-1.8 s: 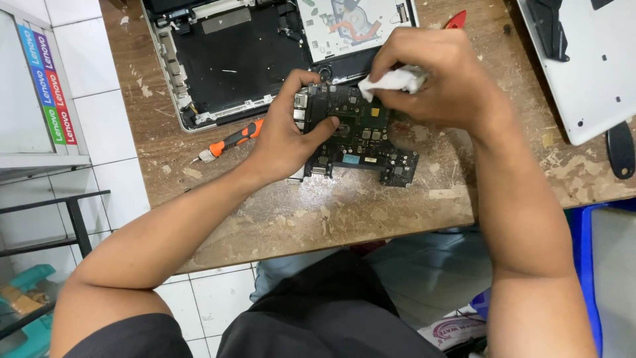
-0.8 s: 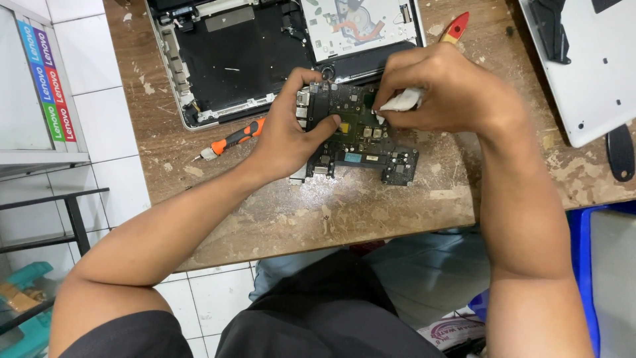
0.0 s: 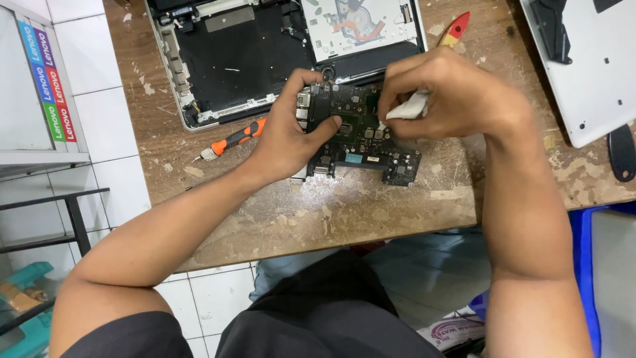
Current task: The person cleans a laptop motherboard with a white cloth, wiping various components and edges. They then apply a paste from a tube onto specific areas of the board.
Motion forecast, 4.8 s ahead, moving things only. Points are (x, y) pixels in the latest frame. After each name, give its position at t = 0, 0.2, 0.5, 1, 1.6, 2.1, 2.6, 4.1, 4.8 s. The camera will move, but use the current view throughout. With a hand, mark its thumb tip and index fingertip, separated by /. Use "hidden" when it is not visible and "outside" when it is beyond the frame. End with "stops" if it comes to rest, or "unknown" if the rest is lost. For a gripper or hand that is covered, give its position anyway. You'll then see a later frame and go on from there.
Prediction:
crumpled white cloth: (408, 107) (409, 107) (396, 104) (405, 86) (398, 92) (399, 100) (401, 97) stops
right hand: (391, 124)/(383, 117) (390, 124)/(384, 117) (378, 118)/(372, 110) (376, 88)/(376, 92) (378, 97)/(375, 99) (380, 112)/(375, 107) (382, 106)/(377, 105) (384, 96)/(380, 96) (383, 104)/(380, 104)

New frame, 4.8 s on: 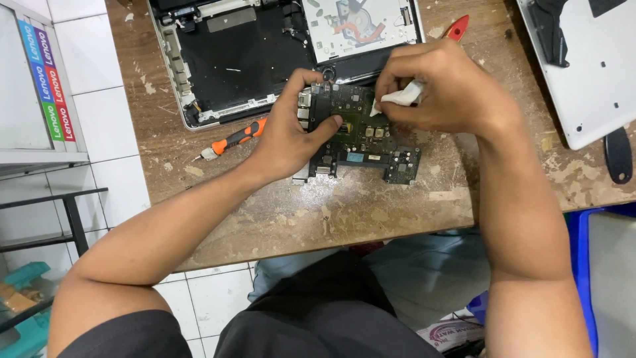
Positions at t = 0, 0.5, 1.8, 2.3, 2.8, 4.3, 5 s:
crumpled white cloth: (401, 95) (398, 97) (400, 98) (407, 91) (415, 75) (411, 87) (409, 86)
left hand: (339, 115)/(326, 86) (340, 117)/(326, 88) (340, 116)/(325, 88) (338, 116)/(329, 88) (341, 112)/(328, 90) (352, 128)/(327, 89) (350, 124)/(329, 88)
right hand: (383, 105)/(380, 105) (376, 107)/(375, 104) (381, 110)/(376, 108) (379, 94)/(380, 97) (393, 64)/(386, 65) (397, 87)/(387, 75) (393, 86)/(385, 76)

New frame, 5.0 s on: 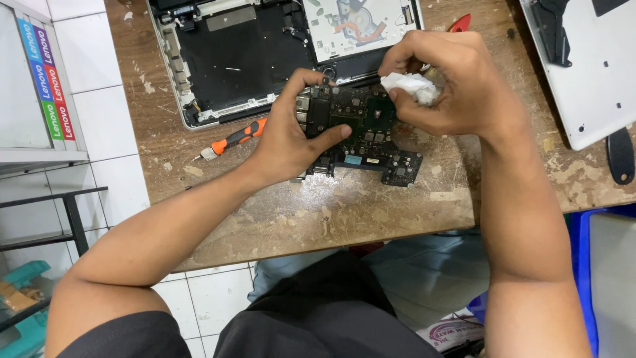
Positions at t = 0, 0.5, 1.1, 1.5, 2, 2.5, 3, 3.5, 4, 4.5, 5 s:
crumpled white cloth: (410, 86) (411, 85) (411, 84) (411, 83) (410, 83) (411, 84) (408, 92) (405, 108) stops
left hand: (351, 124)/(330, 88) (347, 118)/(330, 87) (346, 115)/(330, 92) (351, 124)/(328, 88) (351, 126)/(328, 87) (351, 123)/(332, 87) (335, 109)/(329, 87) stops
right hand: (394, 86)/(386, 76) (395, 86)/(386, 76) (394, 84)/(387, 76) (392, 84)/(388, 77) (393, 85)/(388, 78) (391, 85)/(387, 78) (390, 97)/(384, 96) (382, 119)/(379, 119) stops

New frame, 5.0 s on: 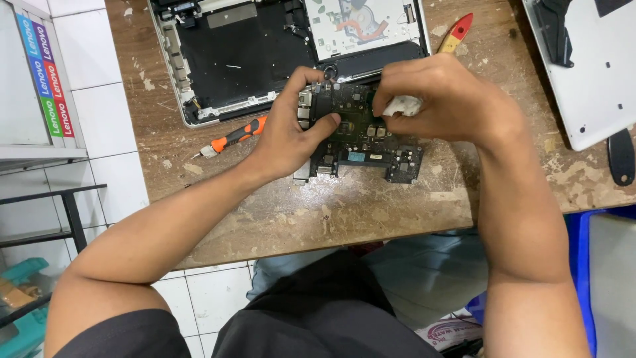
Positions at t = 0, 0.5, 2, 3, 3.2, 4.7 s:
crumpled white cloth: (401, 105) (403, 104) (365, 128) (361, 132) (363, 133) (359, 129)
left hand: (337, 112)/(329, 86) (337, 112)/(327, 86) (321, 90)/(328, 88) stops
right hand: (383, 114)/(382, 116) (385, 115)/(381, 112) (353, 133)/(351, 128) (349, 138)/(347, 134) (352, 137)/(351, 136) (348, 135)/(343, 125)

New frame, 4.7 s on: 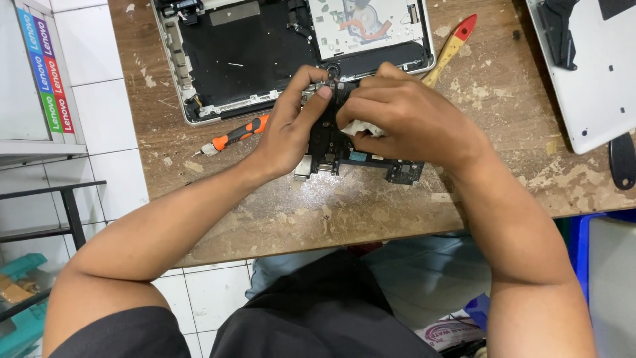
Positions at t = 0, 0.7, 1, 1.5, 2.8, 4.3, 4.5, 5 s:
left hand: (325, 88)/(333, 91) (326, 87)/(332, 90) (328, 90)/(333, 89) (338, 98)/(332, 89) (322, 105)/(332, 87) (311, 80)/(331, 94) stops
right hand: (350, 134)/(345, 124) (350, 131)/(356, 134) (354, 128)/(359, 132) (345, 133)/(350, 131) (351, 136)/(346, 132) (344, 133)/(346, 130) (352, 132)/(355, 131) (348, 135)/(350, 136)

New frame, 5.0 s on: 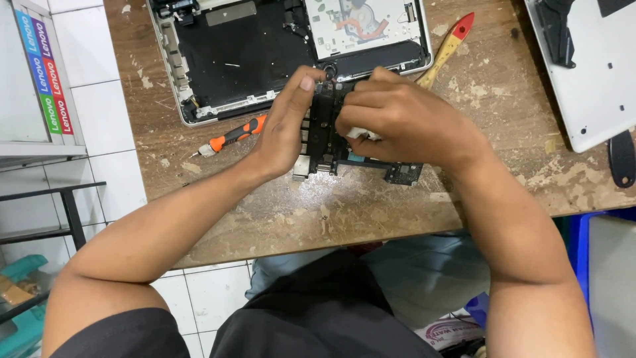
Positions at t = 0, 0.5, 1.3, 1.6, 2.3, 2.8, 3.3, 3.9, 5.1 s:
crumpled white cloth: (362, 133) (359, 132) (417, 95) (401, 103) stops
left hand: (305, 80)/(327, 91) (308, 81)/(327, 93) (317, 85)/(327, 92) stops
right hand: (346, 135)/(347, 136) (346, 131)/(344, 132) (389, 98)/(394, 96) (384, 114)/(381, 103) (382, 115)/(381, 108) (383, 109)/(381, 105) (383, 111)/(381, 106) (384, 105)/(383, 105) (383, 109)/(387, 110)

